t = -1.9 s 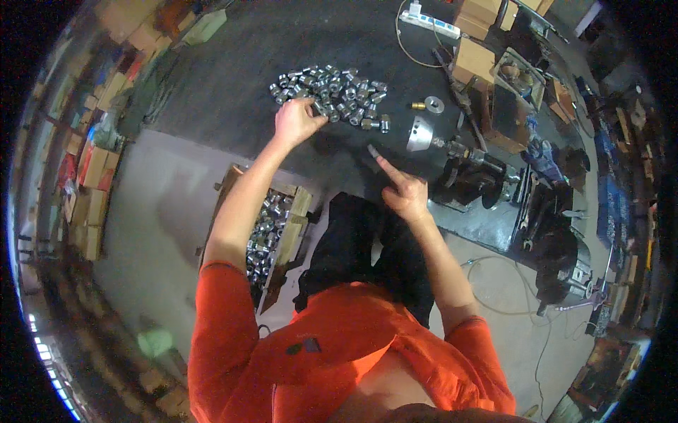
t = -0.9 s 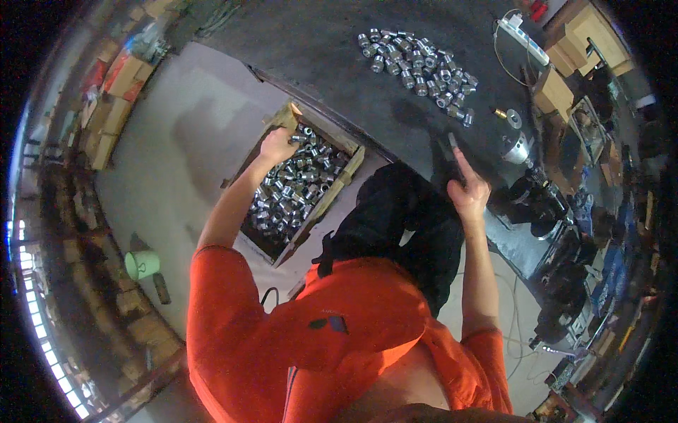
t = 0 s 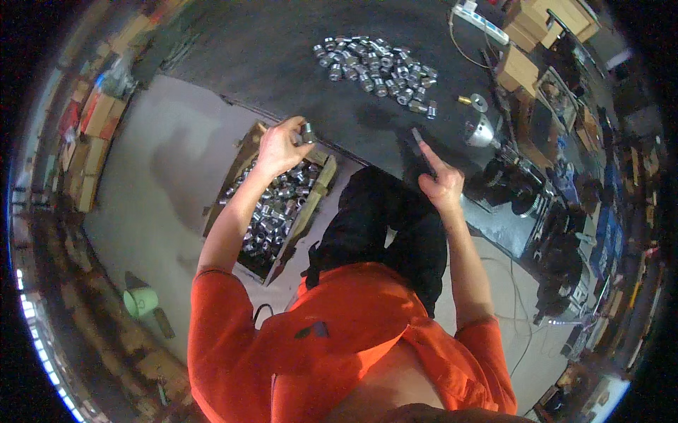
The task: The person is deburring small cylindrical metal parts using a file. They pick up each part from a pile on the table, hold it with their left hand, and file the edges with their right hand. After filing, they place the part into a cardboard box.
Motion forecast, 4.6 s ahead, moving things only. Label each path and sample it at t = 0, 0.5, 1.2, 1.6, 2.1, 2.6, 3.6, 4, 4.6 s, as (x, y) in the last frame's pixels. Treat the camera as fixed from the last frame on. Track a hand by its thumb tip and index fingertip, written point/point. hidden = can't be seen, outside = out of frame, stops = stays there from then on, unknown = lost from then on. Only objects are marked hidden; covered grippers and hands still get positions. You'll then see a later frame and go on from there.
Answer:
flat metal hand file: (423, 147) (420, 145) (420, 145) (420, 145) (419, 143) (417, 144) (369, 139) stops
small cylindrical steel fitting: (306, 133) (363, 119) (352, 121) (345, 122) (354, 120) (354, 127) (357, 134) stops
left hand: (310, 146)/(302, 122) (363, 129)/(364, 108) (354, 134)/(351, 111) (344, 137)/(338, 113) (353, 136)/(354, 114) (357, 140)/(352, 118) (363, 142)/(358, 123) stops
right hand: (426, 176)/(424, 143) (422, 177)/(421, 142) (421, 175)/(422, 141) (425, 175)/(423, 142) (422, 175)/(422, 142) (424, 176)/(419, 144) (381, 168)/(371, 138) stops

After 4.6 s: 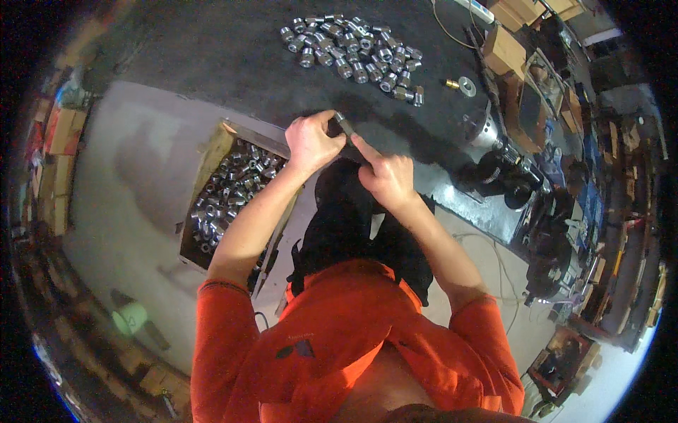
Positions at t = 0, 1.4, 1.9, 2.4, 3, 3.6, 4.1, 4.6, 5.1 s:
flat metal hand file: (351, 132) (308, 183) (456, 380) (399, 134) (390, 138) (393, 138) (397, 134) stops
small cylindrical steel fitting: (335, 126) (336, 119) (340, 121) (331, 112) (375, 37) hidden hidden hidden hidden
small cylindrical steel fitting: hidden hidden hidden hidden hidden hidden hidden (226, 183) (361, 103)
left hand: (342, 133)/(335, 112) (349, 126)/(337, 116) (351, 129)/(337, 112) (333, 124)/(328, 96) (377, 51)/(369, 29) (364, 24)/(345, 15) (225, 189)/(223, 180) (230, 187)/(221, 182) (343, 119)/(347, 114)
right hand: (366, 164)/(352, 133) (372, 223)/(318, 182) (446, 391)/(456, 389) (403, 165)/(398, 129) (390, 169)/(390, 132) (399, 168)/(394, 133) (405, 163)/(397, 129) (400, 163)/(395, 130) (398, 164)/(397, 129)

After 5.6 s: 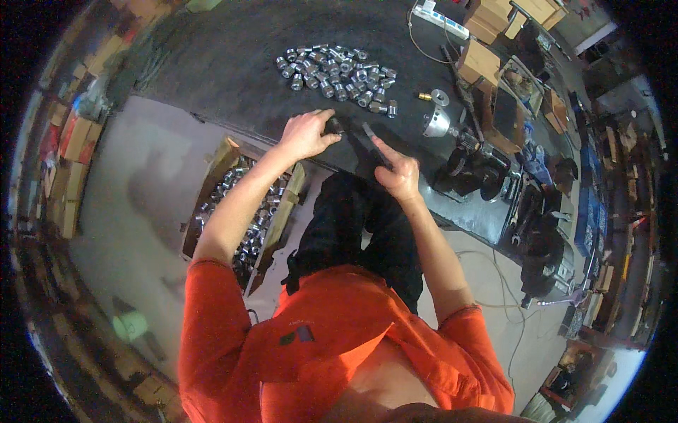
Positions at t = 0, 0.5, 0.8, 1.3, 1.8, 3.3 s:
flat metal hand file: (375, 140) (366, 137) (350, 138) (342, 139) (338, 137) (352, 142)
small cylindrical steel fitting: (334, 126) (338, 127) (337, 129) (328, 137) (326, 137) (332, 133)
left hand: (338, 138)/(334, 114) (345, 137)/(336, 115) (341, 138)/(335, 116) (333, 142)/(325, 123) stops
right hand: (380, 168)/(377, 137) (371, 165)/(368, 135) (359, 167)/(352, 140) (357, 166)/(348, 139) (355, 164)/(342, 138) (361, 172)/(352, 143)

